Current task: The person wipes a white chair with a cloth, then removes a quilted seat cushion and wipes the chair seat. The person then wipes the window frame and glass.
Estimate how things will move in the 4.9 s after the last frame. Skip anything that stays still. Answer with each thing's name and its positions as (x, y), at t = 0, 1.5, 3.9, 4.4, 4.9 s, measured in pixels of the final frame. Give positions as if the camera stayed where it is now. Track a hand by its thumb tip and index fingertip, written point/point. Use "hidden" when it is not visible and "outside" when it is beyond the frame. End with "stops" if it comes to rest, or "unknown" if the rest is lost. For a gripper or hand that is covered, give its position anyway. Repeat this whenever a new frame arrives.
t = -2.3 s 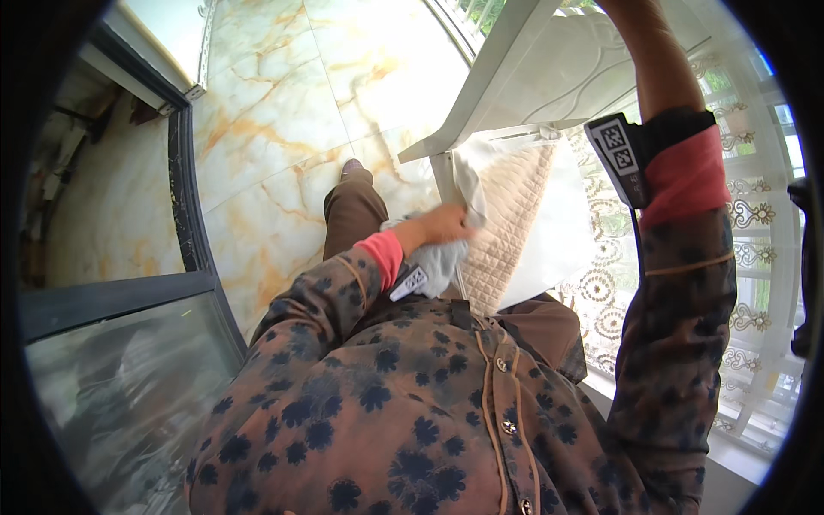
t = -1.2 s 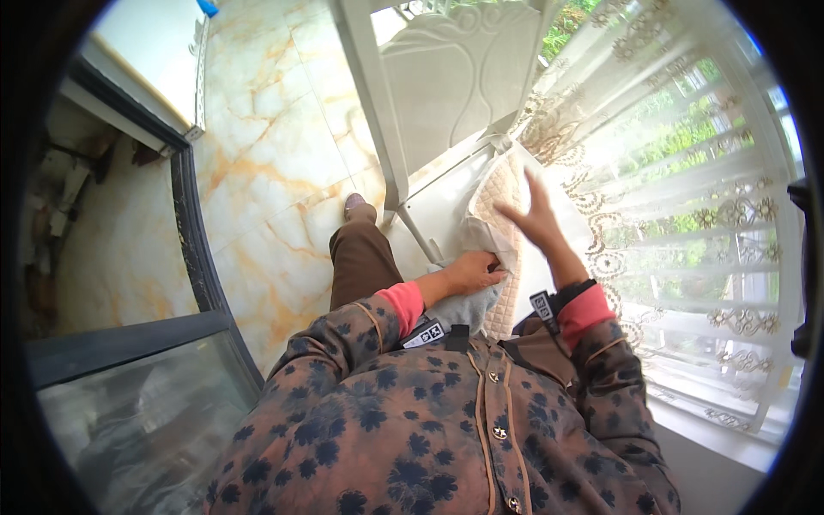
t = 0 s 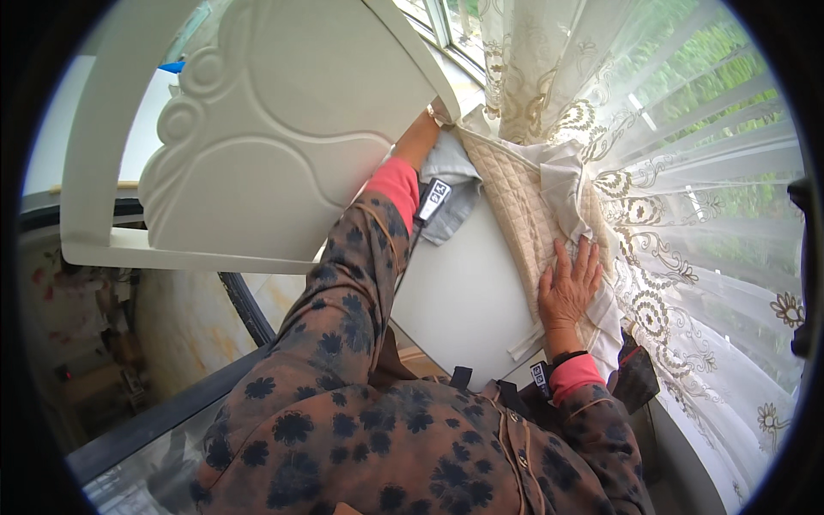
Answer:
light grey cleaning cloth: (448, 184) (314, 356) (411, 353) (409, 312) (418, 192)
quilted ruffled seat cushion: (543, 219) (631, 367) (455, 332) (494, 313) (571, 172)
left hand: (434, 117)/(433, 117) (247, 318)/(268, 308) (412, 356)/(430, 329) (413, 330)/(425, 298) (416, 228)/(409, 196)
right hand: (552, 270)/(560, 242) (671, 391)/(683, 357) (484, 366)/(479, 345) (483, 359)/(480, 349) (497, 177)/(503, 161)

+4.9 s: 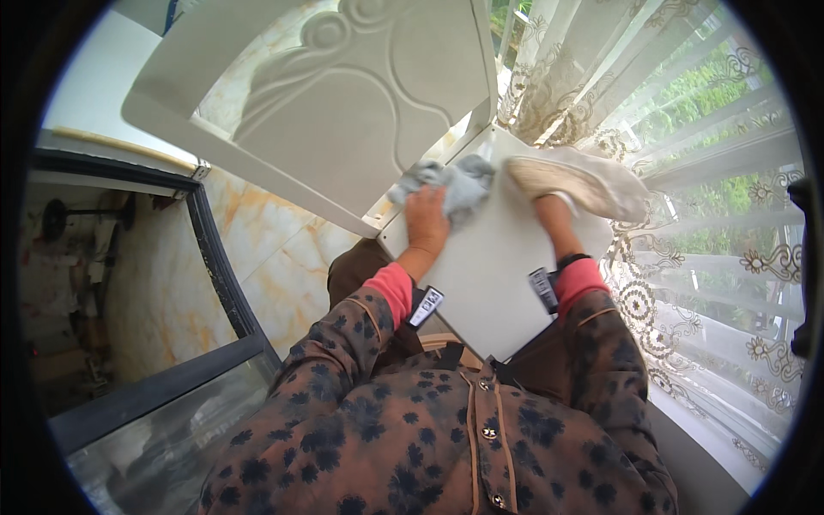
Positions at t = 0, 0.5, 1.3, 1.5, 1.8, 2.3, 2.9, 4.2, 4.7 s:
light grey cleaning cloth: (451, 188) (439, 195) (484, 343) (478, 255) (480, 303) (464, 283) (454, 306) (411, 290) (433, 328)
quilted ruffled seat cushion: (575, 184) (611, 175) (537, 336) (571, 284) (532, 319) (524, 304) (505, 309) (472, 270) (464, 256)
left hand: (444, 221)/(442, 191) (435, 236)/(432, 207) (447, 337)/(469, 333) (441, 256)/(453, 243) (447, 326)/(465, 321) (443, 299)/(456, 290) (429, 311)/(447, 304) (402, 295)/(402, 289) (419, 334)/(433, 323)
right hand: (513, 183)/(518, 171) (614, 230)/(616, 232) (499, 351)/(494, 346) (596, 290)/(592, 283) (505, 343)/(503, 340) (522, 311)/(521, 301) (494, 320)/(493, 303) (462, 319)/(458, 316) (476, 325)/(474, 321)

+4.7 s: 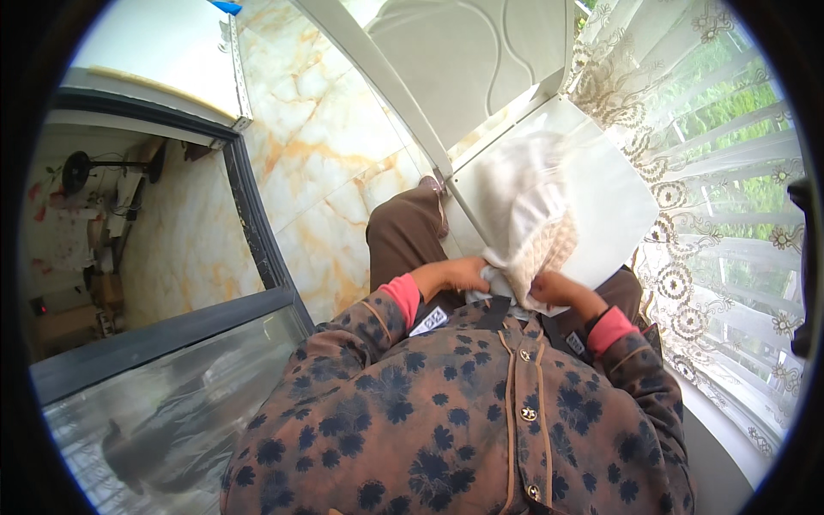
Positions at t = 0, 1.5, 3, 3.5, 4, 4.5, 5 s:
light grey cleaning cloth: (496, 286) outside outside (564, 14) (548, 136) (437, 160) (485, 95)
quilted ruffled seat cushion: (530, 219) (526, 212) (608, 201) stops
left hand: (482, 290)/(495, 281) outside outside outside outside outside outside
right hand: (535, 289)/(531, 286) (555, 278)/(548, 273) outside (589, 20)/(588, 1) (575, 116)/(577, 106) (442, 165)/(429, 133) (488, 100)/(492, 72)

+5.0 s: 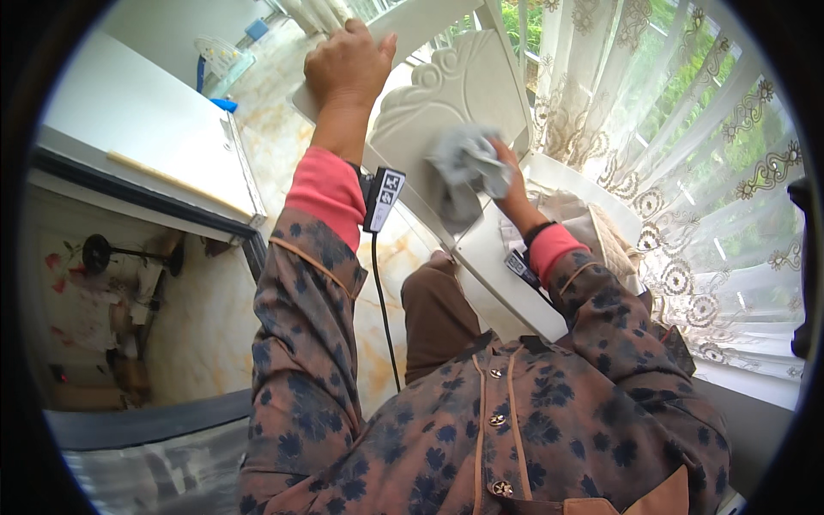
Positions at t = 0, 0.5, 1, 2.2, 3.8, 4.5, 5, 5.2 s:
light grey cleaning cloth: (466, 170) (443, 223) (601, 219) (616, 215) (626, 259) (614, 304) (539, 259) (595, 219)
quilted ruffled seat cushion: (579, 232) (579, 232) (579, 232) (579, 232) (550, 261) (566, 245) (556, 301) (558, 321)
left hand: (394, 36)/(350, 37) (384, 37)/(348, 33) (379, 37)/(341, 35) (370, 33)/(323, 37) (507, 236)/(503, 223) (524, 253)/(529, 237) (514, 288)/(514, 290) (480, 241)/(499, 234)
right hand: (470, 174)/(468, 149) (450, 233)/(444, 216) (586, 237)/(590, 221) (604, 243)/(617, 232) (632, 275)/(638, 260) (645, 305)/(642, 293) (566, 275)/(558, 255) (603, 257)/(609, 241)

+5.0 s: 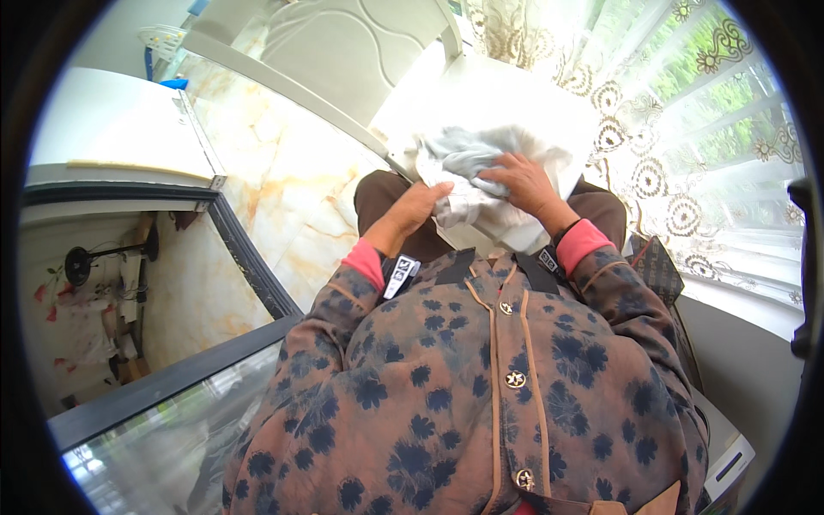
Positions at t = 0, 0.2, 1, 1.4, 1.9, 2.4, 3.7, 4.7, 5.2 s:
light grey cleaning cloth: (476, 154) (542, 114) (577, 133) (535, 199) (643, 263) (673, 295) (594, 259) (590, 240) (588, 243)
quilted ruffled seat cushion: (496, 193) (459, 183) (463, 50) (452, 135) (464, 134) (502, 134) (500, 146) (502, 138) (493, 136)
left hand: (450, 187)/(454, 191) (370, 124)/(397, 117) outside (517, 146)/(508, 139) (466, 192)/(463, 175) (538, 109)/(538, 102) (507, 140)/(496, 143) (495, 175)/(495, 174) (546, 168)/(530, 169)
right hand: (511, 170)/(497, 149) (556, 152)/(563, 137) (580, 159)/(580, 138) (546, 215)/(536, 193) (652, 290)/(647, 288) (672, 289)/(664, 254) (637, 239)/(636, 219) (614, 250)/(617, 235) (586, 208)/(599, 150)

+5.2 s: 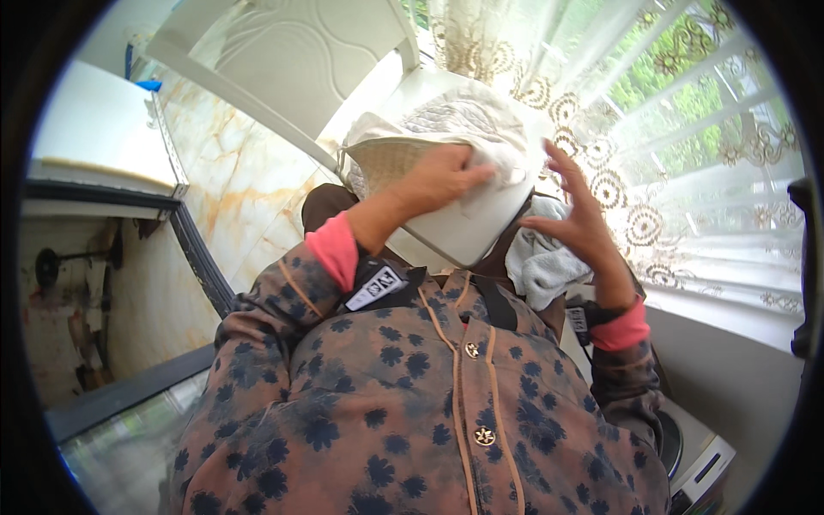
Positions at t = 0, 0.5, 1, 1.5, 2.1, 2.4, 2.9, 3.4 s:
light grey cleaning cloth: (543, 257) (543, 257) (543, 257) (543, 257) (536, 248) (536, 281) (545, 236) (520, 230)
quilted ruffled seat cushion: (440, 144) (429, 132) (478, 171) (469, 196) (428, 162) (428, 171) (422, 168) (419, 167)
left hand: (490, 173)/(476, 176) (360, 181)/(342, 161) (447, 238)/(446, 226) (445, 160)/(453, 178) (343, 158)/(355, 156) (344, 189)/(339, 188) (321, 180)/(284, 182) (329, 189)/(329, 193)
right hand: (533, 214)/(548, 154) (510, 89)/(494, 87) (558, 174)/(560, 170) (487, 277)/(468, 266) (541, 252)/(543, 222) (547, 289)/(533, 271) (556, 181)/(561, 173) (517, 164)/(525, 162)

